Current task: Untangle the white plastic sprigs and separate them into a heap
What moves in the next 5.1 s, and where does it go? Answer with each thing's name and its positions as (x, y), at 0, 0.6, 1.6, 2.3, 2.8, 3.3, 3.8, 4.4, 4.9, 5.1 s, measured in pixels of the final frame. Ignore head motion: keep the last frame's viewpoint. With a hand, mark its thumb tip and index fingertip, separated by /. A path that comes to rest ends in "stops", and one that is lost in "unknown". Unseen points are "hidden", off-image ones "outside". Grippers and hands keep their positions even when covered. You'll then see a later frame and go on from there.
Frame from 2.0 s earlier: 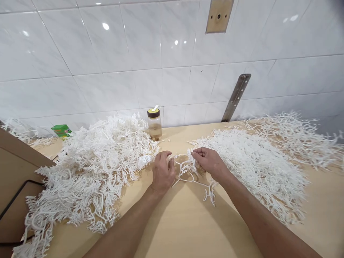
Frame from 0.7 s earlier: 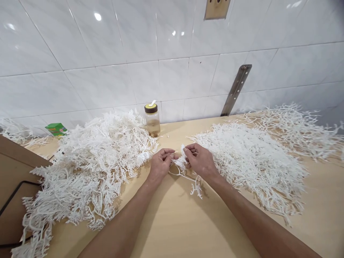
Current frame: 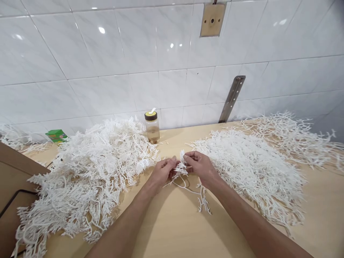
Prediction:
white branched plastic sprig: (182, 175) (184, 181) (183, 179) (182, 178) (177, 179) (177, 181) (177, 185) (172, 180) stops
left hand: (179, 161)/(182, 165) (183, 171)/(181, 171) (181, 165)/(177, 168) (181, 166)/(179, 163) (175, 161)/(175, 162) (175, 162)/(176, 165) (175, 165)/(174, 162) (168, 155)/(164, 157) (175, 159)/(171, 161) (178, 161)/(174, 165)
right hand: (181, 157)/(184, 158) (185, 162)/(186, 161) (182, 162)/(184, 164) (182, 160)/(183, 167) (179, 166)/(180, 171) (177, 167)/(180, 173) (176, 169)/(179, 173) (170, 171)/(172, 173) (182, 158)/(183, 158) (178, 162)/(178, 165)

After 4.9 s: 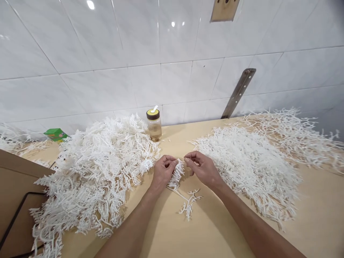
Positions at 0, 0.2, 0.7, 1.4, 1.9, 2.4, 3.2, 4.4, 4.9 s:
white branched plastic sprig: (176, 181) (177, 183) (182, 178) (181, 181) (182, 181) (182, 180) (184, 179) (179, 179) (177, 180)
left hand: (179, 161)/(175, 162) (182, 163)/(178, 166) (182, 167)/(183, 165) (181, 165)/(179, 165) (182, 164)/(179, 166) (178, 159)/(176, 170) (182, 165)/(177, 167) (179, 163)/(177, 164) (179, 161)/(176, 165)
right hand: (187, 160)/(186, 158) (182, 164)/(181, 165) (185, 160)/(185, 164) (187, 159)/(185, 162) (181, 167)/(185, 169) (183, 163)/(185, 165) (183, 162)/(184, 164) (182, 163)/(183, 169) (180, 162)/(183, 170)

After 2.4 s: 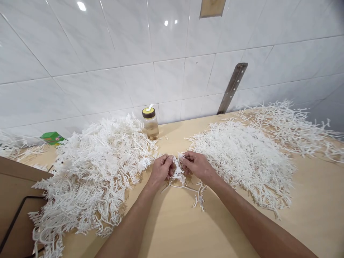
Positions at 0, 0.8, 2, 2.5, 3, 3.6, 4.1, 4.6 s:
white branched plastic sprig: (179, 176) (181, 174) (176, 176) (175, 176) (172, 178) (174, 180) (174, 181) (175, 183)
left hand: (174, 155)/(173, 166) (178, 161)/(174, 163) (176, 159)/(174, 161) (175, 158)/(173, 162) (176, 159)/(175, 165) (180, 162)/(177, 167) stops
right hand: (179, 160)/(181, 161) (179, 159)/(181, 161) (178, 159)/(180, 165) (176, 159)/(180, 166) (182, 158)/(181, 159) (186, 157)/(185, 161) (184, 159)/(182, 161) (191, 152)/(188, 156)

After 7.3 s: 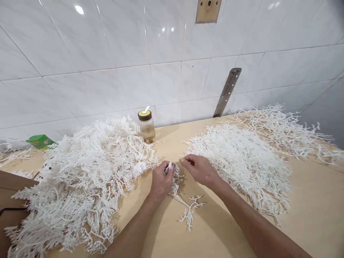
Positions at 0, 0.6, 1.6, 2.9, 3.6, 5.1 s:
left hand: (173, 166)/(174, 170) (175, 167)/(175, 173) (175, 164)/(174, 168) (175, 169)/(172, 175) stops
right hand: (182, 160)/(183, 165) (182, 166)/(182, 171) (178, 165)/(177, 170) (182, 166)/(181, 172) (179, 167)/(178, 173) (179, 169)/(179, 175)

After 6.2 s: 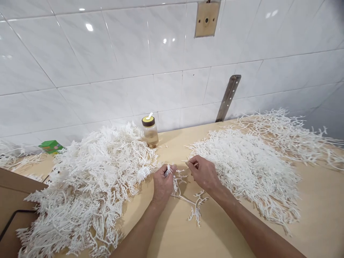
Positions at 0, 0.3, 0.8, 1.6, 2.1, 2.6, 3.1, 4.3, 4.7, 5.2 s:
white branched plastic sprig: (177, 186) (177, 187) (177, 189) (177, 188) (180, 184) (181, 187) (180, 187) (178, 192) (180, 189) (186, 175)
left hand: (175, 166)/(172, 176) (175, 166)/(172, 177) (176, 168)/(172, 179) (177, 170)/(180, 170) (186, 178)/(182, 162) (181, 170)/(185, 171) (183, 170)/(177, 174) (183, 172)/(176, 178) (183, 169)/(177, 176) (192, 159)/(185, 164)
right hand: (191, 162)/(191, 165) (183, 167)/(182, 172) (183, 170)/(184, 178) (181, 168)/(181, 171) (184, 168)/(184, 173) (186, 169)/(188, 174) (187, 170)/(188, 175) (185, 169)/(184, 173) (204, 157)/(202, 159) (207, 154)/(202, 152)

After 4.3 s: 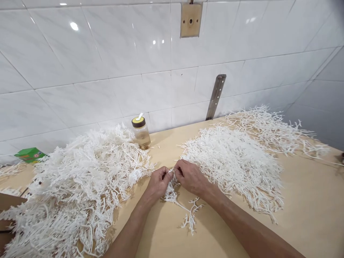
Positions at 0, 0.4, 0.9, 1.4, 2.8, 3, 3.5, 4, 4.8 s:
white branched plastic sprig: (171, 193) (173, 189) (179, 174) (173, 177) (175, 180) (176, 178) (177, 179) (177, 178) (178, 181)
left hand: (175, 172)/(168, 179) (174, 168)/(170, 176) (183, 158)/(177, 164) (176, 160)/(171, 166) (181, 162)/(177, 168) (183, 162)/(178, 168) (181, 160)/(176, 167) (181, 159)/(177, 166) (182, 163)/(178, 169)
right hand: (177, 169)/(176, 173) (195, 155)/(194, 158) (198, 152)/(193, 150) (194, 155)/(189, 155) (184, 162)/(183, 166) (186, 162)/(185, 166) (188, 158)/(188, 161) (184, 162)/(182, 163) (185, 164)/(185, 168)

